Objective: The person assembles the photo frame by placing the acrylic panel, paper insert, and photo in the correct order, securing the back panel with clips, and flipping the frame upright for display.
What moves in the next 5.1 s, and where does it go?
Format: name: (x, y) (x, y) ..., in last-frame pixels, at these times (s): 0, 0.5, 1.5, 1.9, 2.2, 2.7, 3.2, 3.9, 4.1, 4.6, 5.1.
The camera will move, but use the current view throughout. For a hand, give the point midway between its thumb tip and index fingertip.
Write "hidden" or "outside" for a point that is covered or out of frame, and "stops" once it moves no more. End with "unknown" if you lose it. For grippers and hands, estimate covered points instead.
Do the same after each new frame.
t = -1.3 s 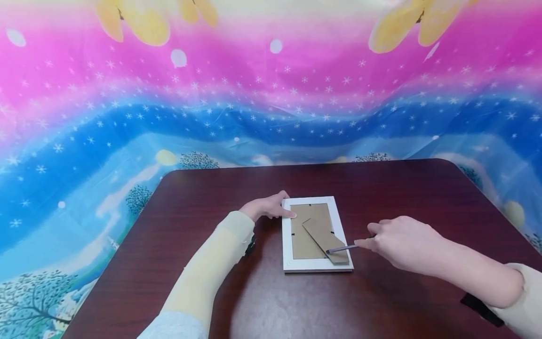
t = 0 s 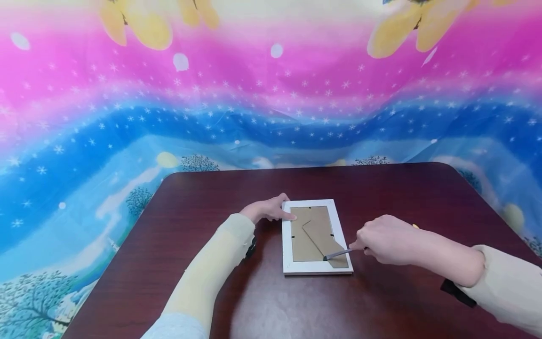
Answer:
black and yellow screwdriver: (366, 247) (367, 246) (380, 215) (394, 217) (398, 220) (400, 224) stops
left hand: (295, 212) (294, 212) (294, 212) (294, 212) (294, 213) (294, 213) (295, 212) (294, 210) (290, 209) (285, 233) (293, 243)
right hand: (364, 257) (363, 253) (378, 218) (389, 219) (393, 221) (395, 225) (397, 225) (389, 215) (376, 220) (351, 228) (340, 232)

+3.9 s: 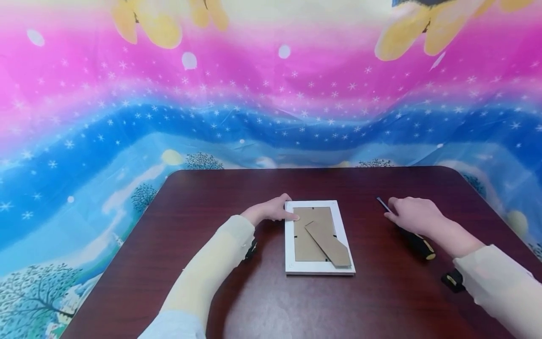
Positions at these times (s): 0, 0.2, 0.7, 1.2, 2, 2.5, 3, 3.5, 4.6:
white photo frame: (317, 236) (317, 236) (317, 236) (317, 237) (317, 234) (317, 232) (320, 229) (316, 224) (307, 211)
left hand: (297, 211) (293, 209) (287, 233) (296, 243) (293, 234) (297, 238) (305, 232) (306, 222) (315, 219)
right hand: (392, 218) (379, 222) (354, 230) (343, 234) (341, 233) (343, 232) (344, 230) (341, 223) (316, 168)

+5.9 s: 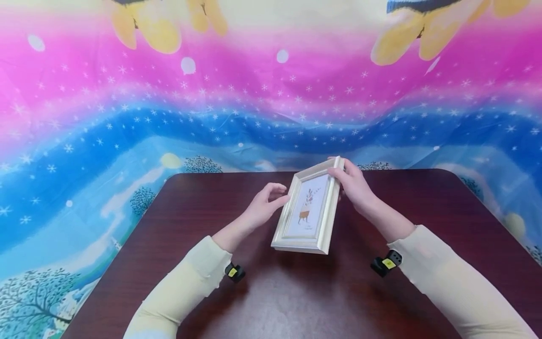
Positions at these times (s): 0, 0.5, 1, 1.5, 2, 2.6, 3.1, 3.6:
white photo frame: (308, 206) (312, 214) (315, 214) (314, 220) (316, 228) (313, 233) stops
left hand: (291, 194) (295, 210) (292, 213) (293, 217) (291, 213) (290, 219) stops
right hand: (332, 164) (338, 172) (339, 185) (341, 201) (341, 209) (337, 215) stops

